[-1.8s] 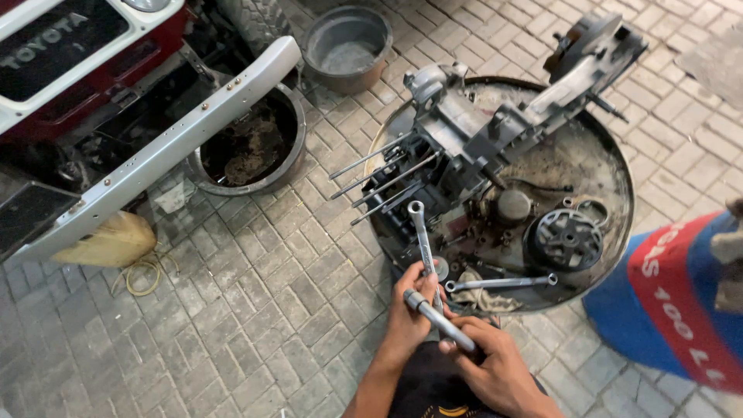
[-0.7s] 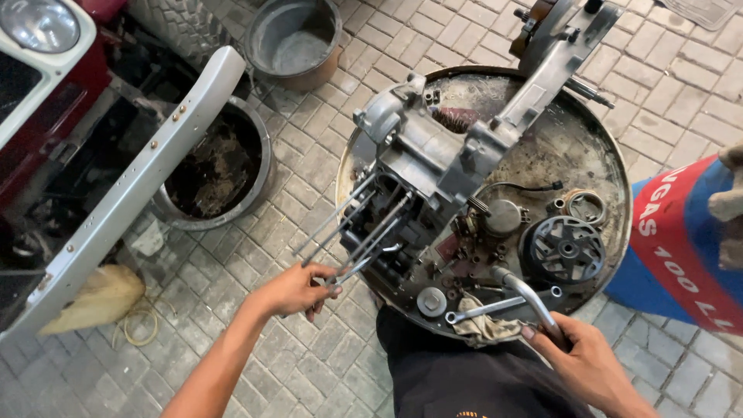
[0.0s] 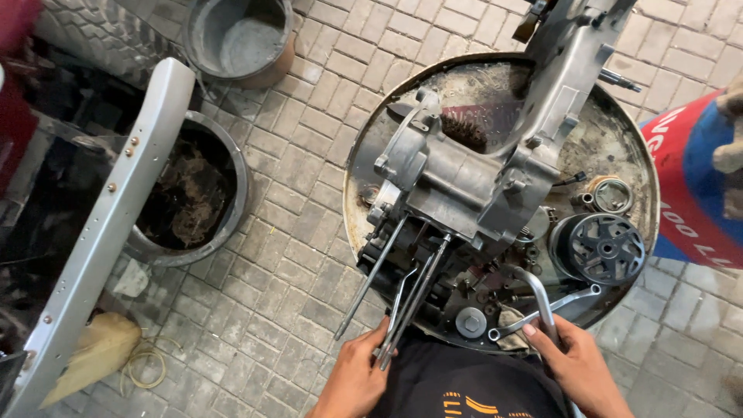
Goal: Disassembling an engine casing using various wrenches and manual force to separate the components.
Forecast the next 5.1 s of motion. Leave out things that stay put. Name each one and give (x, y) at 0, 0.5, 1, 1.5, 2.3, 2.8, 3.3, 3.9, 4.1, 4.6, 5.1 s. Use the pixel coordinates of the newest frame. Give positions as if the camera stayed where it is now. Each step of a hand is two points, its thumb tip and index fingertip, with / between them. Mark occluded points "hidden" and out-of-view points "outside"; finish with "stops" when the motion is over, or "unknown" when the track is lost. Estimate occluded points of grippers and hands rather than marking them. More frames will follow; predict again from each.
silver double-ended ring spanner: (394, 317) (398, 326) (403, 332) (390, 319) (388, 316) (352, 330) (381, 338) (375, 342) (359, 327) (372, 312) (389, 329)
L-shaped chrome socket wrench: (551, 334) (559, 325) (557, 328) (562, 325) (559, 325) (546, 328) (423, 411) (347, 417) (338, 382) (297, 330) (310, 316)
left hand: (385, 353)/(397, 318) (395, 352)/(412, 332) (401, 357)/(411, 357) (393, 349)/(389, 322) (375, 346)/(374, 337) (334, 377)/(342, 370) (376, 401)/(377, 380) (341, 371)/(362, 375) (334, 354)/(340, 367) (321, 319)/(327, 312) (333, 279)/(322, 280)
right hand: (524, 326)/(528, 344) (528, 313)/(544, 332) (527, 319)/(539, 336) (532, 315)/(546, 334) (530, 315)/(535, 330) (517, 319)/(525, 334) (416, 408)/outside (350, 393)/(351, 414) (356, 347)/(367, 382) (366, 316)/(372, 311) (380, 318)/(377, 305)

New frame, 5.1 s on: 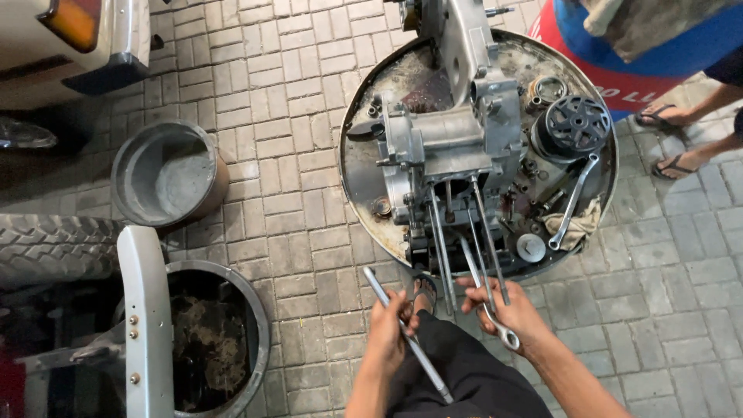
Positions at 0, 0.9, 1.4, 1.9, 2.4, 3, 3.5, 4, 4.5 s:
silver double-ended ring spanner: (482, 295) (400, 307) (384, 314) (362, 329) (433, 147) (496, 190) (464, 194) hidden hidden
L-shaped chrome socket wrench: (409, 337) (401, 313) (419, 352) (436, 379) (405, 354) (298, 345) (292, 342) (309, 321) (307, 328)
left hand: (405, 293)/(396, 300) (387, 289)/(410, 310) (399, 329)/(404, 332) (356, 337)/(358, 327) (430, 166)/(416, 168) (488, 187)/(464, 194) (447, 205)/(437, 202) (456, 223)/(442, 221) (447, 228)/(437, 237)
right hand: (468, 291)/(456, 285) (398, 339)/(389, 341) (394, 371)/(395, 358) (414, 374)/(416, 379) (394, 341)/(413, 353) (296, 332)/(300, 338) (278, 326)/(288, 333) (292, 306)/(305, 311) (290, 311)/(304, 319)

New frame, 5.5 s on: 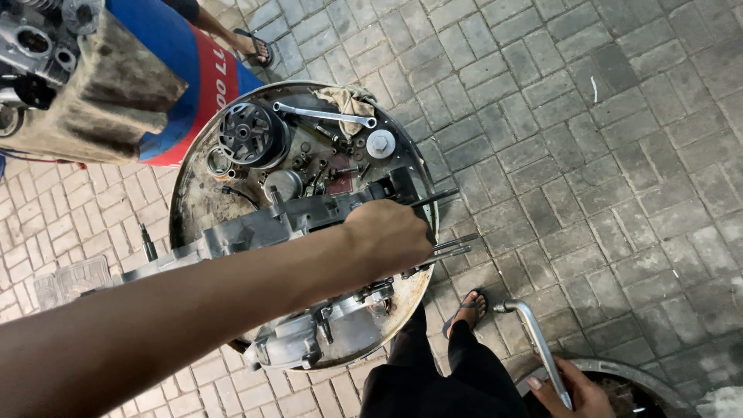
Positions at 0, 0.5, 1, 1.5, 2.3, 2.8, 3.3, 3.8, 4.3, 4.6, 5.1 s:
L-shaped chrome socket wrench: (544, 353) (546, 345) (476, 339) (481, 306) (484, 301) (481, 299) (484, 299) (483, 298) (484, 292) (481, 293) (476, 296)
left hand: (395, 251)/(395, 257) (379, 260)/(377, 262) (381, 258)/(377, 260) (376, 272)/(392, 262) (385, 278)/(392, 268) (372, 291)/(371, 270) (340, 269)/(349, 272) (331, 273)/(339, 279) (332, 285)/(343, 280) (335, 285)/(346, 278) (335, 286)/(349, 270)
right hand: (531, 377)/(534, 362) (533, 369)/(537, 361) (460, 348)/(461, 336) (470, 318)/(475, 307) (471, 314)/(471, 298) (471, 311)/(471, 296) (472, 314)/(474, 299) (473, 312)/(475, 295) (470, 306)/(484, 296) (467, 308)/(481, 301) (464, 308)/(472, 296)

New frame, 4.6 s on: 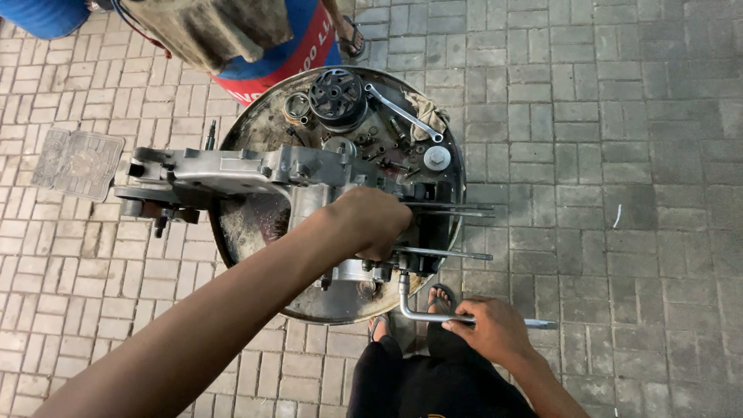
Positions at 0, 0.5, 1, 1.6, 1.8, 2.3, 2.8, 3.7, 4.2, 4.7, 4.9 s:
L-shaped chrome socket wrench: (461, 319) (454, 321) (461, 319) (453, 326) (430, 315) (424, 332) (414, 322) (443, 312) (431, 310) (432, 301) (430, 298)
left hand: (363, 240)/(374, 240) (364, 241)/(379, 236) (367, 240)/(380, 237) (367, 240)/(382, 235) (372, 237)/(378, 235) (370, 238)/(380, 235) (371, 239)/(380, 237) (387, 238)/(387, 237) (390, 238)/(388, 232) (400, 240)/(388, 239) (406, 232)/(392, 233)
right hand: (444, 326)/(457, 326) (439, 325)/(449, 320) (442, 325)/(457, 325) (429, 323)/(446, 332) (402, 311)/(428, 322) (410, 333)/(416, 341) (393, 313)/(408, 329) (400, 306)/(416, 305) (397, 299)/(411, 303) (406, 299)/(429, 314) (403, 297)/(426, 310)

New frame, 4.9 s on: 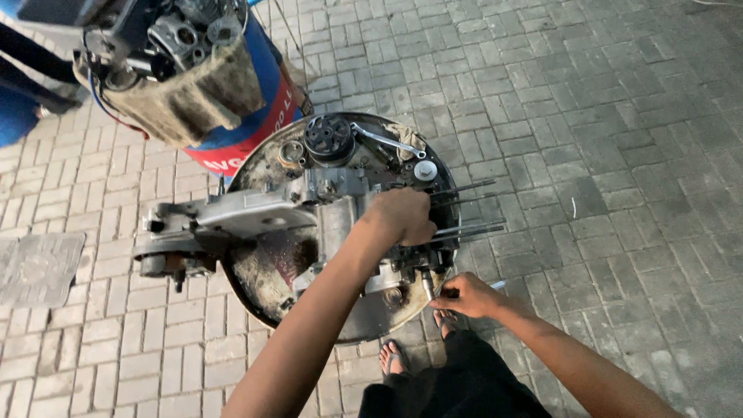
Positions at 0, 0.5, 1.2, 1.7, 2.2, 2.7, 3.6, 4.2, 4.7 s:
silver double-ended ring spanner: hidden hidden hidden hidden hidden (432, 215) (439, 186) stops
left hand: (428, 223)/(415, 229) (439, 208)/(425, 233) (451, 172)/(432, 196) (441, 176)/(430, 203) (444, 206)/(422, 215) (435, 218)/(441, 208) (446, 184)/(445, 182) (447, 186)/(447, 188) (451, 185)/(451, 205)

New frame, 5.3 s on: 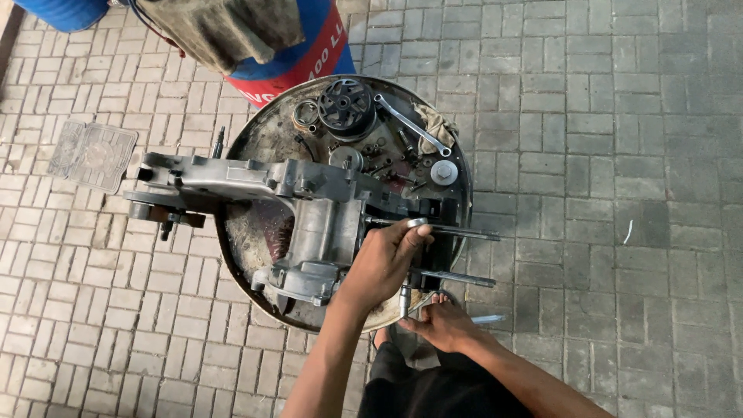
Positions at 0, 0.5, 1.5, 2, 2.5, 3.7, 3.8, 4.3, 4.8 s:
silver double-ended ring spanner: (413, 228) (418, 230) (422, 234) (414, 236) (399, 232) (381, 256) (380, 257) hidden hidden
left hand: (425, 230)/(431, 246) (431, 230)/(434, 253) (433, 240)/(411, 260) (439, 229)/(416, 230) (421, 223)/(402, 229) (387, 255)/(381, 252) (387, 256)/(382, 254) (409, 222)/(388, 234) (412, 224)/(389, 241)
right hand: (401, 320)/(433, 334) (400, 320)/(431, 333) (400, 321)/(432, 335) (399, 322)/(430, 335) (401, 322)/(429, 334) (411, 325)/(437, 335) (414, 327)/(435, 334) (411, 328)/(429, 340) (413, 333)/(440, 338)

